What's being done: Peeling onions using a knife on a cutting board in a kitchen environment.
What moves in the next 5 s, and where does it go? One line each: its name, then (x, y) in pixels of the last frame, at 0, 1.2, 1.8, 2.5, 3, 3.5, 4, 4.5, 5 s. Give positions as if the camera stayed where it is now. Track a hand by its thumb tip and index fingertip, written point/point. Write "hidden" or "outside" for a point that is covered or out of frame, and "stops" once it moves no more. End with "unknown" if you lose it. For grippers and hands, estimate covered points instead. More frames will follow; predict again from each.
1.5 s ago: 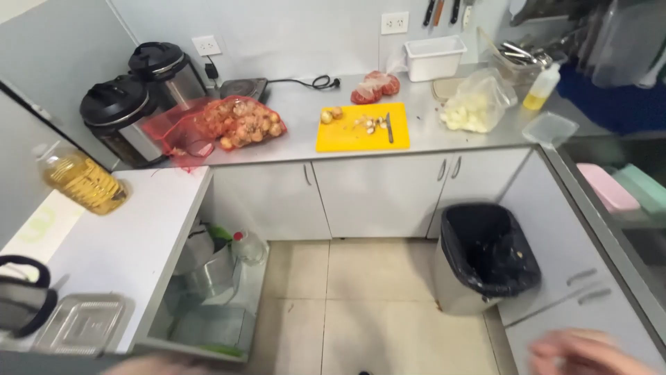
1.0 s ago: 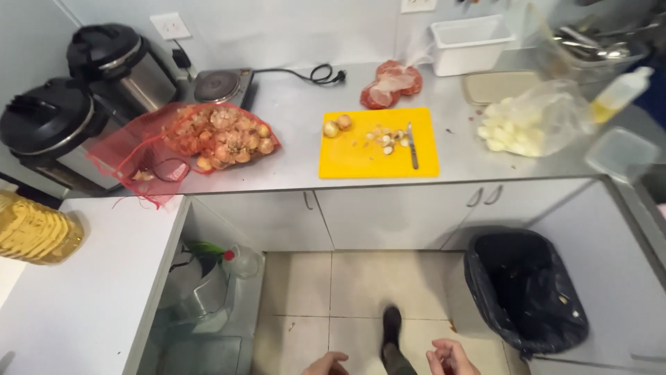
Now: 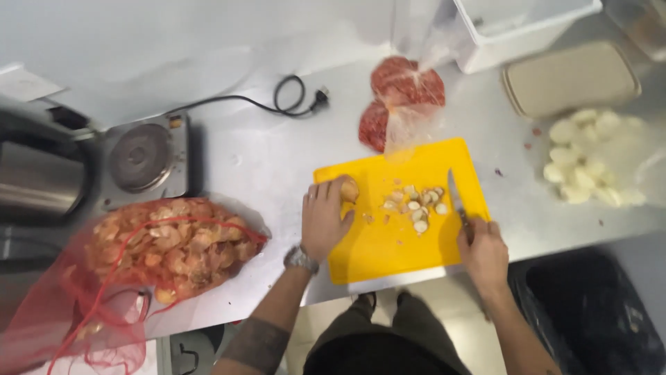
small kitchen knife: (459, 206) (415, 227) (386, 238) (381, 245) (378, 241) (403, 232) (386, 237) (382, 232) (377, 234)
small brown onion: (349, 190) (367, 231) (362, 231) (364, 233) (364, 233) (364, 233) (358, 233) (365, 232) (365, 232)
left hand: (349, 210)/(344, 181) (381, 243)/(362, 222) (364, 240)/(363, 223) (366, 243)/(364, 226) (369, 244)/(365, 226) (367, 250)/(359, 224) (355, 245)/(359, 231) (364, 242)/(368, 228) (367, 241)/(369, 228)
right hand: (462, 232)/(471, 225) (427, 263)/(432, 263) (392, 273)/(400, 271) (391, 278)/(400, 278) (389, 273)/(395, 274) (408, 268)/(416, 265) (395, 271)/(403, 270) (389, 263)/(395, 271) (386, 268)/(393, 274)

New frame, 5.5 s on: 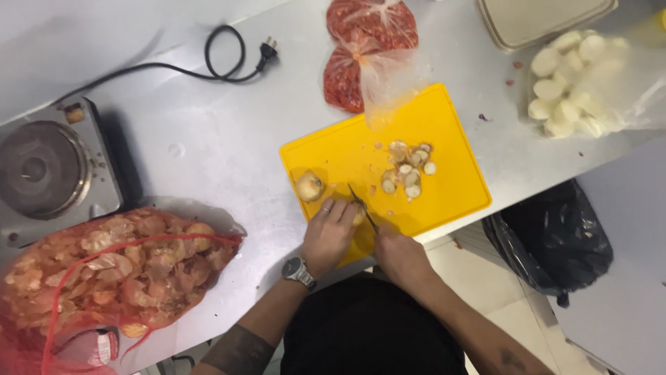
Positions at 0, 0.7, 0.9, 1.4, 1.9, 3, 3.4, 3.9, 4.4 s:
small kitchen knife: (365, 211) (392, 205) (381, 206) (394, 199) (393, 199) (378, 197) (360, 215) (359, 223) (362, 221)
small brown onion: (353, 214) (352, 225) (352, 227) (360, 231) (366, 227) (345, 219) (347, 219) stops
left hand: (357, 218)/(358, 207) (356, 237)/(345, 217) (353, 234)/(349, 225) (369, 249)/(346, 224) (364, 242)/(357, 222) (348, 231)/(350, 205) (350, 227)/(344, 209) (353, 230)/(343, 214) (357, 230)/(343, 216)
right hand: (380, 244)/(385, 244) (400, 236)/(407, 241) (387, 234)/(384, 247) (382, 236)/(380, 219) (373, 242)/(375, 214) (386, 225)/(382, 220) (372, 243)/(378, 245) (373, 250)/(381, 251) (376, 249)/(384, 251)

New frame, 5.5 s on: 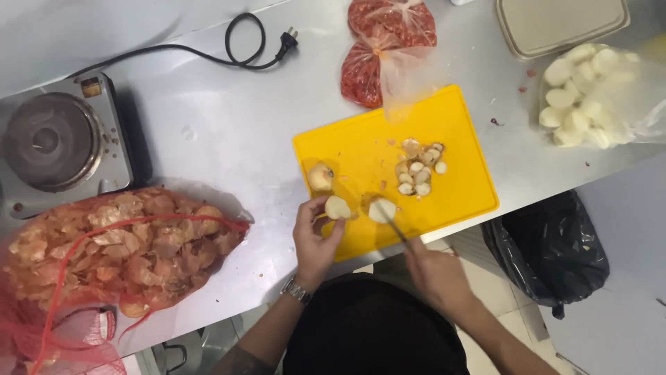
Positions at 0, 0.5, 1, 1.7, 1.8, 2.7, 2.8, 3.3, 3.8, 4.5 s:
small kitchen knife: (392, 224) (454, 164) (445, 172) stops
small brown onion: (337, 207) (374, 214) (524, 243) outside outside outside outside outside outside outside
left hand: (341, 218)/(327, 199) (374, 219)/(368, 193) (527, 241)/(537, 225) outside outside outside outside outside outside outside
right hand: (406, 253)/(412, 233) (449, 196)/(458, 180) (530, 237)/(531, 233) outside outside outside outside outside outside outside

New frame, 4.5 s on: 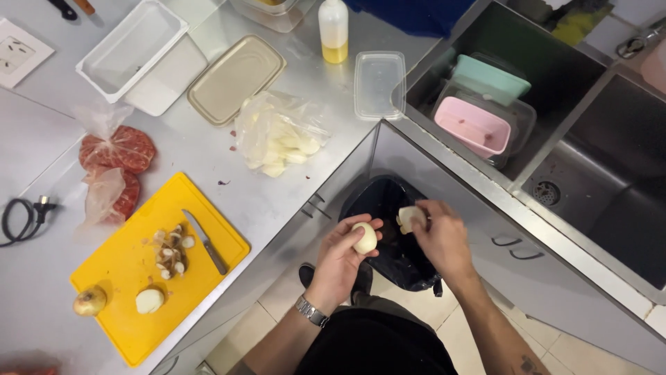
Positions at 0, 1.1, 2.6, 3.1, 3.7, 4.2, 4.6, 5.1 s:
small kitchen knife: (205, 242) (205, 242) (208, 238) (214, 216) (183, 280) (144, 296) (149, 293) (144, 301)
small brown onion: (363, 237) (281, 104) hidden hidden hidden hidden hidden hidden
small yellow onion: (90, 301) (90, 301) (90, 301) (90, 301) (95, 309) (119, 307) stops
cut onion half: (150, 300) (150, 300) (150, 300) (150, 300) (170, 270) (161, 271) stops
clear plastic bag of peeled onions: (279, 132) (271, 115) (291, 118) stops
left hand: (365, 230)/(370, 218) (284, 142)/(280, 141) (170, 302)/(159, 292) (91, 329)/(64, 315) (100, 320)/(78, 296) (121, 316)/(104, 298) (123, 314)/(106, 294) (124, 314)/(111, 292)
right hand: (416, 216)/(418, 203) (274, 113)/(269, 104) (208, 263)/(234, 253) (221, 243)/(230, 243) (196, 303)/(206, 296) (148, 321)/(162, 314) (155, 321)/(171, 318) (148, 327)/(169, 323)

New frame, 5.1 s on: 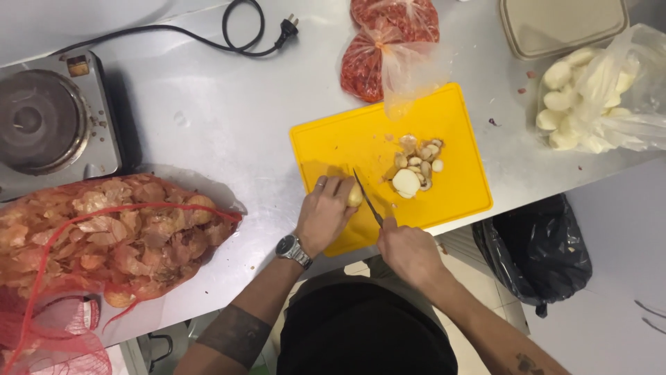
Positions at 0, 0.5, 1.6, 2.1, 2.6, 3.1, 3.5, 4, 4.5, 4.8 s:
small kitchen knife: (368, 201) (371, 224) (376, 206) (367, 197) (369, 195) (374, 223) (388, 206) (393, 184) (415, 164) (424, 157)
small yellow onion: (351, 194) (349, 191) (348, 201) (353, 195) (354, 194) (354, 196) (348, 196) (358, 203) (330, 188) (347, 194)
left hand: (355, 206)/(354, 177) (354, 205)/(349, 174) (344, 214)/(350, 184) (354, 207)/(355, 183) (357, 206)/(358, 184) (355, 207)/(353, 182) (355, 215)/(345, 182) (365, 223)/(354, 188) (339, 203)/(328, 170) (355, 212)/(344, 175)
right hand: (377, 232)/(389, 237) (385, 257)/(392, 256) (382, 237)/(381, 239) (375, 225)/(377, 232) (382, 227)/(387, 230) (386, 254)/(390, 252) (393, 235)/(399, 239) (376, 208)/(380, 198) (399, 197)/(404, 201) (408, 181)/(422, 182)

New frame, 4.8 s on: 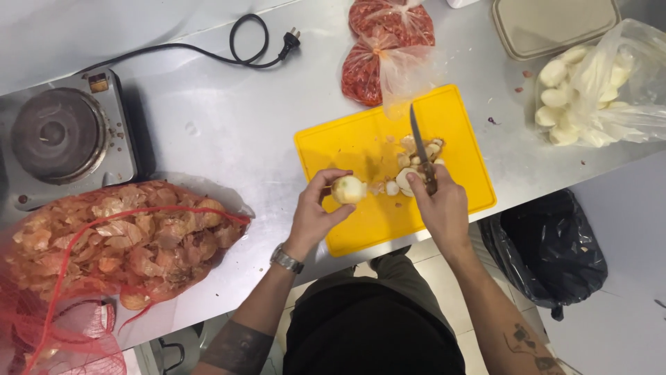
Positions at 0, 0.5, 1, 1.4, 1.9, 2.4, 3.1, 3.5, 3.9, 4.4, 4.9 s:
small kitchen knife: (421, 150) (364, 191) (363, 196) (380, 214) (362, 200) (414, 183) (481, 149) (481, 149) (481, 149) (481, 149) hidden
small yellow onion: (349, 190) (352, 192) (351, 194) (351, 194) (350, 196) (352, 193) (394, 190) (436, 185) (447, 178) (399, 170) (367, 177)
left hand: (356, 207)/(345, 172) (352, 196)/(348, 182) (335, 160)/(339, 154) (347, 155)/(357, 135) (358, 209)/(346, 186) (358, 208)/(347, 178) (399, 207)/(392, 171) (446, 207)/(433, 162) (451, 206)/(437, 153) (390, 193)/(396, 140) (366, 203)/(364, 142)
right hand: (407, 176)/(421, 177) (372, 216)/(380, 223) (374, 224)/(384, 228) (389, 241)/(399, 244) (374, 229)/(385, 232) (419, 201)/(421, 200) (399, 194)/(407, 181) (455, 179)/(453, 179) (470, 164)/(467, 169) (450, 161)/(452, 163) (414, 161)/(410, 145)

